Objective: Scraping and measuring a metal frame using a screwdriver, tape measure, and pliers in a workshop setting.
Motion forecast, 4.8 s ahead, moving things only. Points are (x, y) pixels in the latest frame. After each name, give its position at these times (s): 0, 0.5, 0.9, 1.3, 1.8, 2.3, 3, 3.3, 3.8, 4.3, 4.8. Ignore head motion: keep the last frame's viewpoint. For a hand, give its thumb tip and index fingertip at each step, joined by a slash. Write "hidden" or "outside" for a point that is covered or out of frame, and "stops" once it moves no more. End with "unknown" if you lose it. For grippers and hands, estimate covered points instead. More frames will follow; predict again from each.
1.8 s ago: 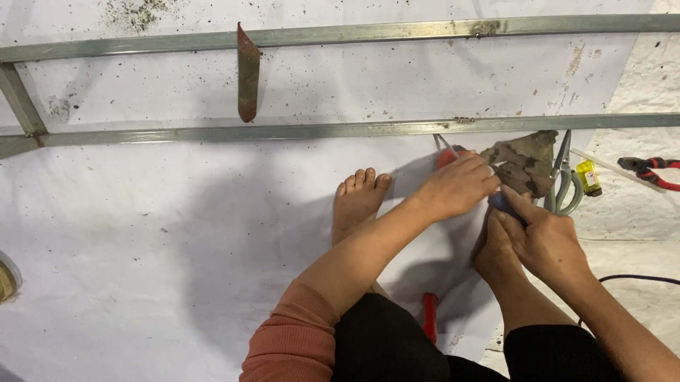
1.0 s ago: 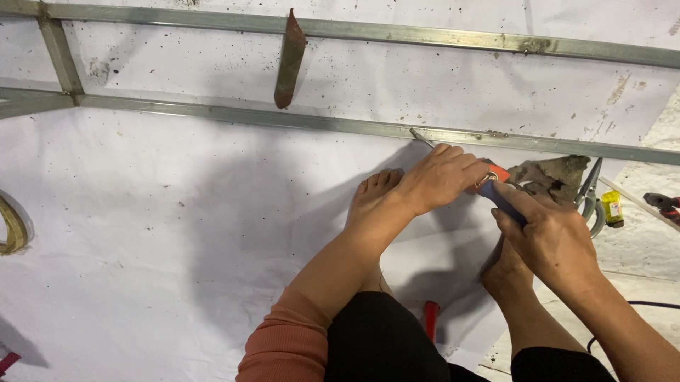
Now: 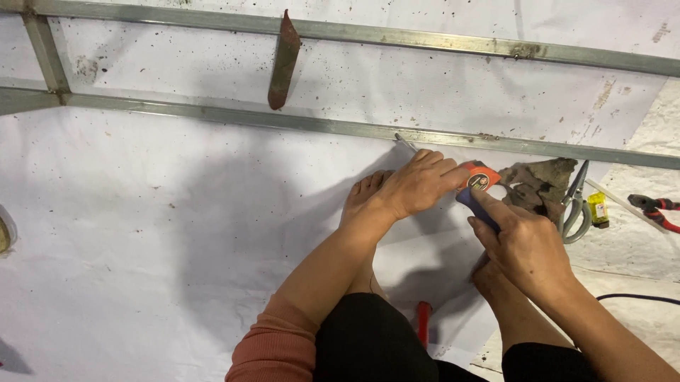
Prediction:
blue and orange screwdriver: (455, 188) (458, 186) (456, 192) (453, 184) (477, 186) (476, 186) (480, 188) (484, 191) (476, 185) (470, 183) (498, 182)
left hand: (453, 177)/(460, 179) (457, 181)/(461, 181) (459, 187)/(457, 185) (461, 182)/(458, 179) (480, 185)/(479, 186) (475, 186)/(474, 181) (477, 181)/(474, 186) (475, 182)/(473, 186) (469, 175)/(469, 179) (468, 174)/(464, 177) (474, 175)/(480, 180)
right hand: (475, 224)/(476, 189) (477, 226)/(480, 190) (474, 229)/(477, 194) (473, 221)/(475, 193) (504, 225)/(504, 193) (502, 223)/(503, 192) (505, 222)/(505, 190) (508, 223)/(508, 193) (501, 220)/(501, 189) (498, 219)/(496, 189) (526, 219)/(526, 189)

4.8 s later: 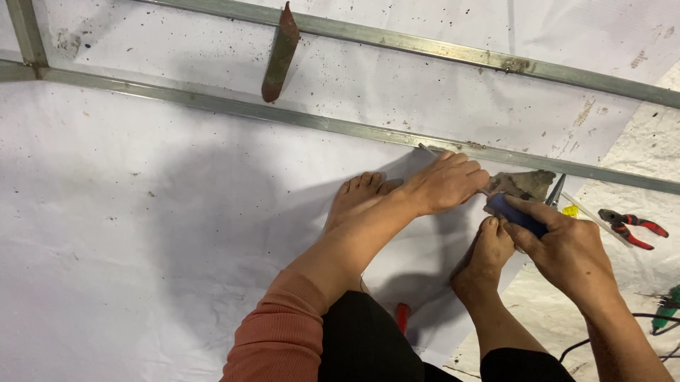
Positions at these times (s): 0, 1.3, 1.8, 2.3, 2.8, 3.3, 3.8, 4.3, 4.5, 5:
blue and orange screwdriver: (483, 192) (513, 168) (534, 173) (489, 9) (471, 85) (280, 118) (282, 56) (287, 53) (292, 55) (298, 60)
curled brown sandpaper piece: (280, 54) (280, 54) (280, 54) (300, 56) (367, 86) stops
left hand: (461, 184)/(466, 189) (335, 241)/(344, 226) (265, 233)/(257, 210) (299, 81)/(289, 58) (347, 120)/(365, 110) (225, 114)/(250, 117) (238, 70)/(244, 57) (250, 61)/(255, 63) (253, 60)/(259, 68) (257, 65)/(261, 78)
right hand: (508, 228)/(509, 199) (527, 209)/(540, 166) (529, 212)/(547, 170) (485, 60)/(511, 16) (421, 109)/(473, 92) (327, 110)/(324, 95) (347, 44)/(345, 32) (353, 39)/(344, 34) (358, 41)/(346, 36) (363, 45)/(351, 42)

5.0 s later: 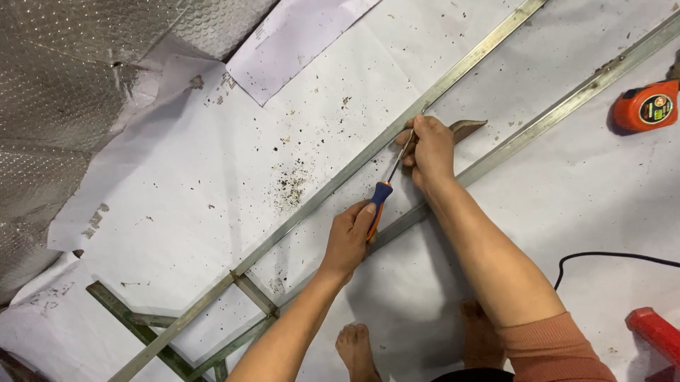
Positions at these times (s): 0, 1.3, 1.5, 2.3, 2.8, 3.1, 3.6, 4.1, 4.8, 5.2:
blue and orange screwdriver: (391, 175) (387, 176) (391, 173) (392, 177) (393, 174) (395, 176) (402, 173) (406, 192) (403, 182) (405, 185)
left hand: (373, 207)/(380, 209) (370, 203)/(380, 211) (372, 203)/(380, 208) (375, 208)/(382, 213) (379, 207)/(384, 207) (383, 210)/(390, 212) (396, 208)/(407, 216) (395, 226)/(406, 233) (394, 214)/(407, 220) (395, 214)/(408, 219)
right hand: (419, 118)/(410, 126) (419, 117)/(409, 126) (420, 115)/(410, 125) (420, 117)/(410, 126) (419, 116)/(404, 122) (416, 121)/(399, 123) (419, 115)/(403, 119) (421, 133)/(404, 135) (419, 123)/(403, 125) (419, 123)/(403, 125)

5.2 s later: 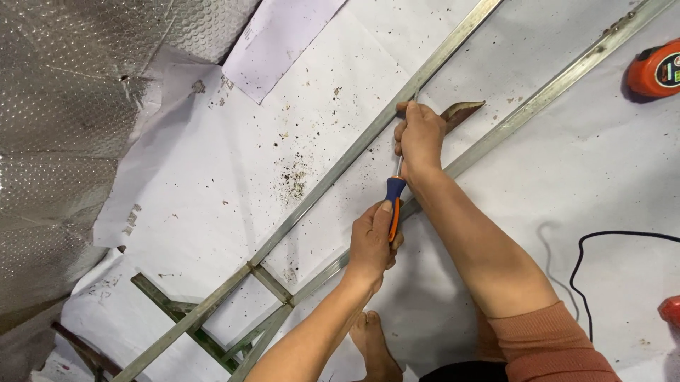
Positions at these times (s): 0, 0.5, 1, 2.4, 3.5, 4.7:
blue and orange screwdriver: (399, 170) (397, 171) (393, 171) (409, 236) (414, 232) (405, 240)
left hand: (387, 201)/(403, 205) (386, 202)/(402, 207) (381, 201)/(395, 208) (389, 279)/(397, 272) (396, 266)/(396, 280) (390, 275)/(390, 293)
right hand: (412, 105)/(396, 108) (409, 107)/(393, 110) (409, 107)/(393, 111) (443, 172)/(430, 175) (440, 197)/(427, 194) (424, 203)/(412, 199)

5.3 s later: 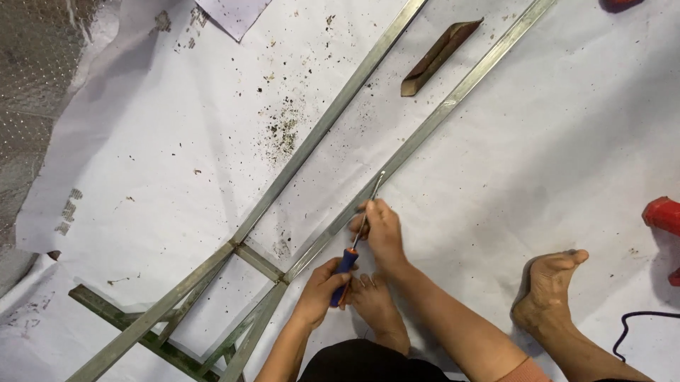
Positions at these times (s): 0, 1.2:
blue and orange screwdriver: (356, 240) (344, 270)
left hand: (350, 275)/(359, 270) (336, 290)/(349, 300)
right hand: (373, 203)/(359, 211) (354, 228)/(344, 239)

